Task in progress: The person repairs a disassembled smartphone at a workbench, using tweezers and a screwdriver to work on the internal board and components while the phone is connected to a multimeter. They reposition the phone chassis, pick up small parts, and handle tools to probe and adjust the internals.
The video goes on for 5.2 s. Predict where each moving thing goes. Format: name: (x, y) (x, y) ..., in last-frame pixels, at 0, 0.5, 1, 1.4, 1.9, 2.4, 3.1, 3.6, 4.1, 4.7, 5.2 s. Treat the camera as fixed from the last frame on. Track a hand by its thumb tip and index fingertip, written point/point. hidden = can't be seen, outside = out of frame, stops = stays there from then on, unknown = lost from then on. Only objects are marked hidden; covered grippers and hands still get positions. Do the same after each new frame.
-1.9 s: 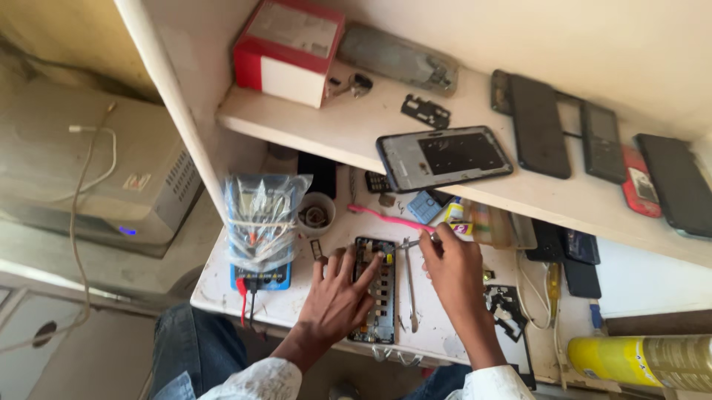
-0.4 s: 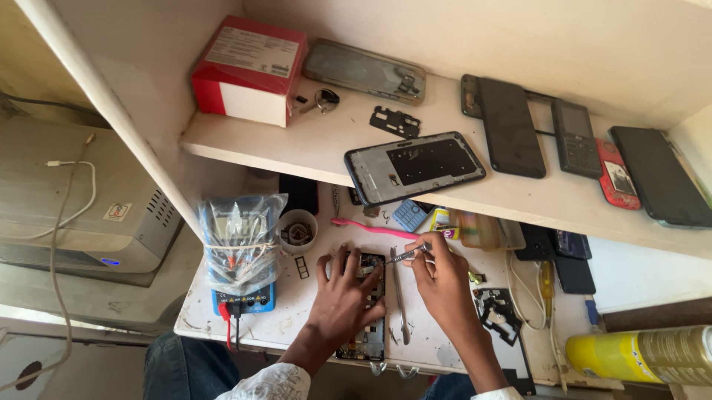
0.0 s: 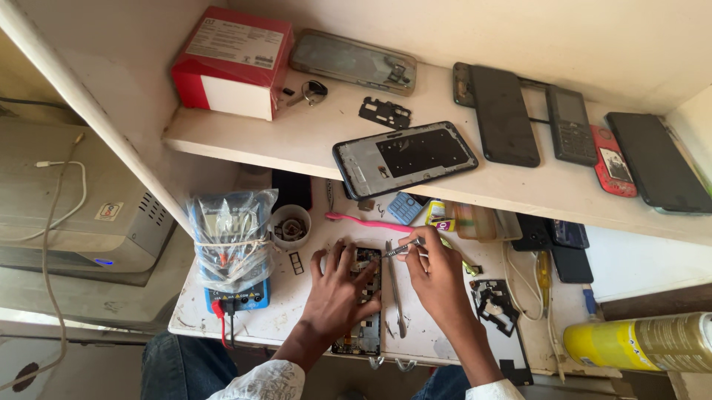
silver precision screwdriver: (404, 248) (400, 249) (400, 246) (404, 248) (416, 255) (416, 260) (413, 258) (412, 257) (416, 254) (404, 248) (405, 247)
left hand: (380, 300)/(374, 260) (377, 298)/(371, 260) (377, 296)/(360, 252) (378, 296)/(358, 252) (377, 297)/(358, 253) (377, 298)/(359, 253) (376, 296)/(357, 253) (376, 296)/(371, 255) stops
right hand: (410, 248)/(410, 240) (405, 247)/(405, 241) (405, 245)/(405, 240) (412, 248)/(412, 241) (434, 254)/(432, 250) (436, 261)/(434, 257) (433, 259)/(431, 253) (431, 257)/(431, 252) (432, 255)/(431, 248) (413, 249)/(414, 241) (412, 248)/(411, 239)

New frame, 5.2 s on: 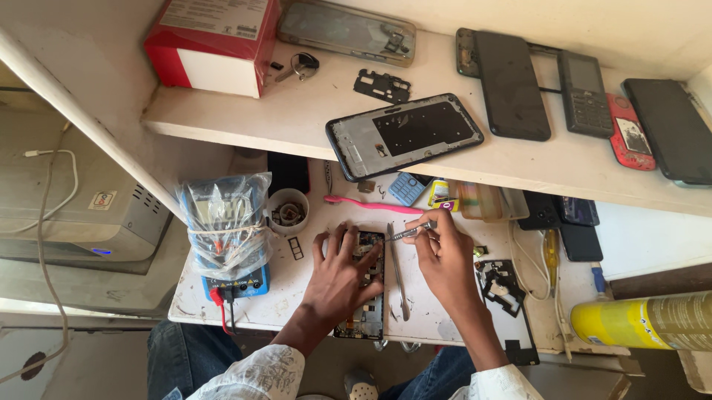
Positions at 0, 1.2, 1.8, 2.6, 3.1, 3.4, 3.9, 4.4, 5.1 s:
silver precision screwdriver: (413, 231) (413, 229) (405, 231) (389, 224) stops
left hand: (382, 283)/(379, 242) (380, 283)/(375, 246) (381, 284)/(375, 246) (377, 279)/(375, 245) (373, 274)/(373, 245) stops
right hand: (420, 232)/(419, 222) (420, 230)/(422, 221) (406, 226)/(417, 224) (387, 228)/(403, 230) (382, 225)/(393, 221) (381, 224)/(384, 218) (387, 219)/(401, 223) (378, 223)/(396, 229) (381, 222)/(391, 212)

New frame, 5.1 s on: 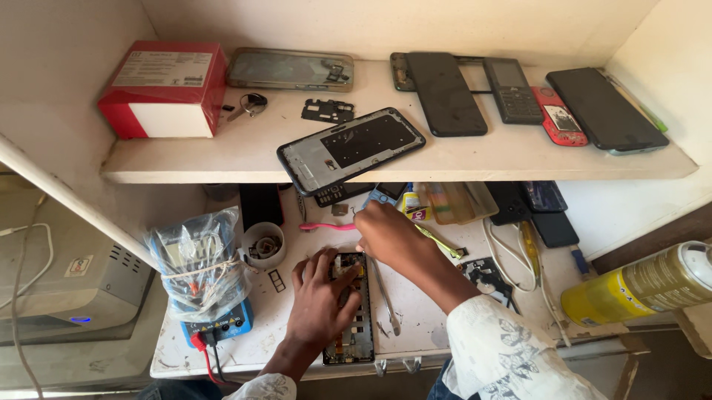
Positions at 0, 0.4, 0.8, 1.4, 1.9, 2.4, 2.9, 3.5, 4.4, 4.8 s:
silver precision screwdriver: (366, 242) (367, 241) (367, 240) (369, 243) (361, 241) (366, 248) hidden hidden (345, 247) (343, 249)
left hand: (356, 294)/(358, 266) (355, 293)/(358, 266) (358, 294)/(359, 266) (356, 293)/(358, 265) (357, 294)/(360, 266) (358, 294)/(360, 268) (354, 290)/(352, 261) (339, 279)/(324, 267) stops
right hand: (359, 244)/(367, 232) (367, 244)/(365, 236) (367, 245)/(374, 233) (371, 242)/(366, 238) (366, 245)/(368, 242) (363, 239)/(369, 243) (363, 246)/(360, 247) (365, 246)/(377, 251) (344, 253)/(343, 249) (342, 254)/(342, 249)

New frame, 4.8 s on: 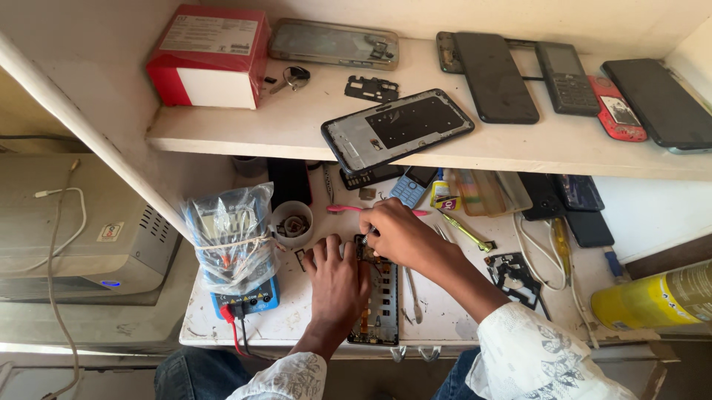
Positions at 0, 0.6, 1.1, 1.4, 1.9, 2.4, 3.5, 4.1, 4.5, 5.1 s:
right hand: (369, 238)/(369, 232) (370, 235)/(359, 226) (355, 233)/(364, 224) (363, 236)/(360, 223) (362, 235)/(365, 222) (355, 239)/(368, 222) (353, 237)/(337, 206) (353, 235)/(338, 210) (355, 235)/(340, 210) (361, 233)/(357, 221)

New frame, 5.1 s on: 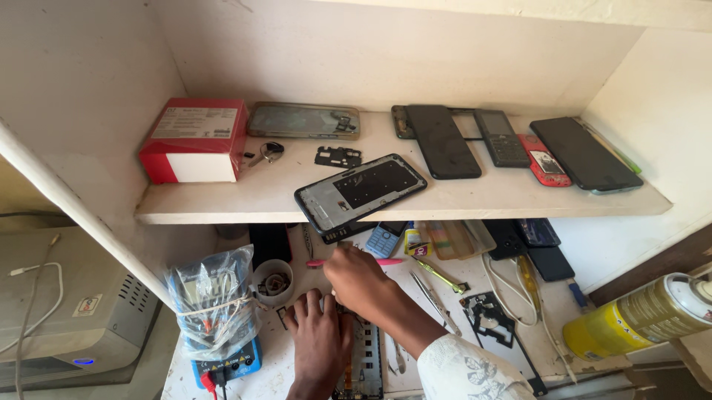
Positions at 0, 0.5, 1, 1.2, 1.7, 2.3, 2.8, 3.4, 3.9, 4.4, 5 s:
opened smartphone chassis with exposed board: (358, 349) (358, 349) (358, 345) (359, 345) (356, 341) stops
silver precision screwdriver: hidden hidden hidden hidden hidden hidden (352, 277) (356, 281) (370, 284) (347, 279) (347, 275)
right hand: (341, 285)/(337, 273) (342, 287)/(336, 278) (336, 288)/(336, 281) (333, 293)/(329, 284) (342, 281)/(339, 277) (344, 277)/(349, 276) (350, 278)/(356, 278) (349, 285)/(359, 286) (361, 286)/(365, 289) (348, 286)/(346, 278) (346, 284)/(348, 277)

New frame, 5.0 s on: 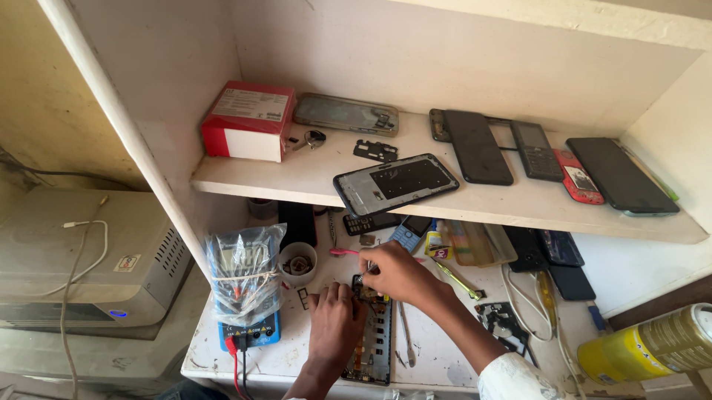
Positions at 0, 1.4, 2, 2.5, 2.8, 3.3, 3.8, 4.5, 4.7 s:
opened smartphone chassis with exposed board: (370, 330) (370, 328) (368, 328) (367, 327) (367, 325) (363, 312) (338, 304) (353, 305) (339, 308)
silver precision screwdriver: (367, 270) (360, 267) (403, 287) (438, 303) stops
left hand: (360, 302)/(349, 300) (361, 302)/(350, 300) (359, 302)/(349, 301) (356, 300)/(347, 300) (392, 349)/(339, 309) (377, 350)/(339, 322) (334, 341)/(350, 302) (339, 353)/(357, 308) (331, 344)/(324, 305)
right hand: (365, 278)/(368, 271) (356, 266)/(358, 265) (372, 293)/(370, 285) (441, 318)/(439, 300) stops

